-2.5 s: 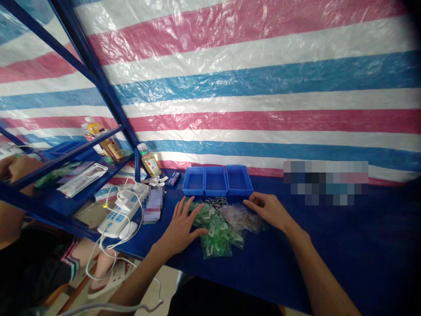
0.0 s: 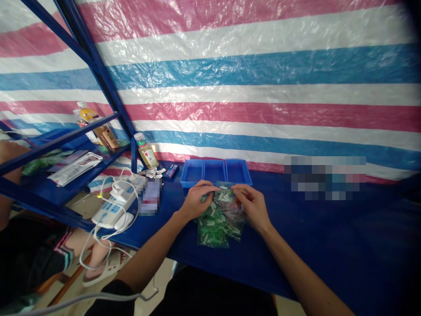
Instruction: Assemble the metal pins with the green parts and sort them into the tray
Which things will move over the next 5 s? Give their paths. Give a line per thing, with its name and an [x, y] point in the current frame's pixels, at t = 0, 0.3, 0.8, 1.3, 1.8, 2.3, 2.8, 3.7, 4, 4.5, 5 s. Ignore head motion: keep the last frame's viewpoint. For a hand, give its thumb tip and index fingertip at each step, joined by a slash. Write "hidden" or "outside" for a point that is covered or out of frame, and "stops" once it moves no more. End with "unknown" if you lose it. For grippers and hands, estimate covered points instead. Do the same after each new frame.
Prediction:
small clear bag of green parts: [225, 192] [224, 192] [224, 193] [224, 192] [225, 191] [226, 191] [223, 192] [223, 191] [223, 192] [204, 178] [193, 173]
left hand: [214, 194]/[221, 191] [218, 196]/[217, 195] [214, 192]/[219, 189] [217, 193]/[217, 191] [215, 193]/[219, 190] [218, 195]/[218, 193] [216, 193]/[215, 192] [215, 192]/[213, 191] [221, 202]/[221, 191] [206, 183]/[207, 179] [195, 169]/[197, 168]

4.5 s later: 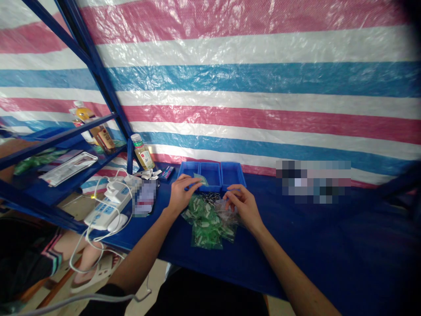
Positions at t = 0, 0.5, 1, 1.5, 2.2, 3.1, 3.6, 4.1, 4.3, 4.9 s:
small clear bag of green parts: [200, 180] [189, 175] hidden hidden [188, 175] stops
left hand: [201, 185]/[202, 181] [192, 171]/[193, 170] [192, 172]/[190, 174] [193, 172]/[193, 175] [217, 203]/[217, 201] [215, 201]/[217, 200] stops
right hand: [228, 193]/[229, 190] [228, 193]/[228, 191] [225, 197]/[223, 197] [219, 197]/[218, 198] [225, 196]/[222, 196] [220, 202]/[215, 200] [221, 200]/[217, 201] [222, 200]/[217, 200] stops

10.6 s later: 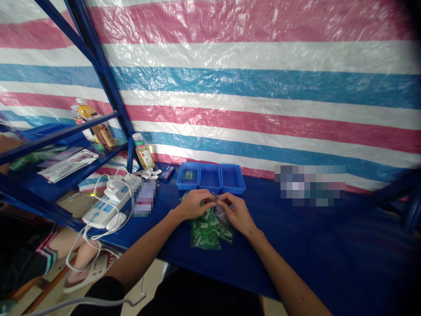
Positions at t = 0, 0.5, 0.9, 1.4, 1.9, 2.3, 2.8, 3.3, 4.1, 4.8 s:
small clear bag of pinkish parts: [218, 203] [218, 202] [217, 201] [217, 201] [217, 199] [219, 196] [218, 193] [219, 198] [230, 176] [230, 176]
left hand: [216, 205]/[214, 204] [216, 206]/[210, 208] [216, 203]/[213, 205] [218, 206]/[217, 205] [215, 201]/[214, 202] [214, 200]/[219, 198] [212, 197]/[215, 195] [214, 198]/[216, 196] [207, 191]/[210, 189] [208, 195]/[209, 194]
right hand: [219, 202]/[218, 205] [219, 202]/[218, 206] [219, 202]/[219, 203] [219, 201]/[219, 206] [218, 203]/[217, 202] [220, 201]/[221, 203] [225, 199]/[219, 197] [224, 196]/[224, 192] [231, 192]/[229, 188] [219, 212]/[218, 205]

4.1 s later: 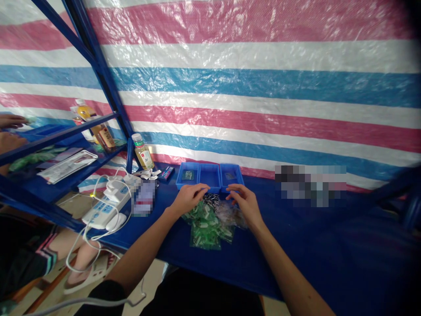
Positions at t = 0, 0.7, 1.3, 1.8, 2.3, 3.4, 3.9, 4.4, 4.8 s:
small clear bag of pinkish parts: hidden [225, 209] [222, 202] [218, 198] [218, 199] [217, 193] [219, 197] [217, 198] [218, 193]
left hand: [208, 191]/[211, 189] [208, 195]/[209, 194] [216, 205]/[217, 201] [215, 201]/[212, 204] [214, 200]/[214, 197] [214, 198]/[215, 191] [213, 197]/[218, 194] [214, 199]/[214, 199] [211, 196]/[218, 195]
right hand: [231, 191]/[229, 187] [219, 212]/[218, 204] [224, 196]/[222, 200] [222, 198]/[222, 195] [222, 199]/[216, 196] [221, 198]/[220, 197] [224, 198]/[218, 195] [220, 199]/[219, 198] [221, 198]/[221, 195]

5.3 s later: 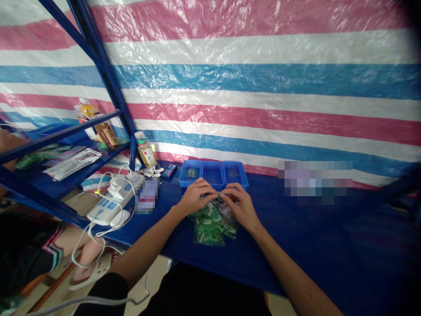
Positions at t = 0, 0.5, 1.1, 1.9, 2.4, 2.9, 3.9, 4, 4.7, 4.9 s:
small clear bag of pinkish parts: [219, 194] [222, 190] [222, 191] [220, 193] [221, 193] [234, 186] [234, 176] stops
left hand: [217, 197]/[218, 196] [214, 193]/[220, 189] [215, 193]/[218, 192] [217, 195]/[218, 195] [217, 195]/[218, 193] [215, 193]/[217, 192] [212, 191]/[213, 190] [212, 191]/[213, 190] [212, 190]/[214, 190] [214, 194]/[217, 191]
right hand: [222, 196]/[220, 197] [227, 191]/[222, 190] [223, 194]/[225, 188] [223, 193]/[222, 196] [223, 195]/[223, 195] [235, 185]/[233, 198] [221, 202]/[226, 205] [221, 202]/[226, 206] [227, 200]/[228, 204] [229, 195]/[229, 200]

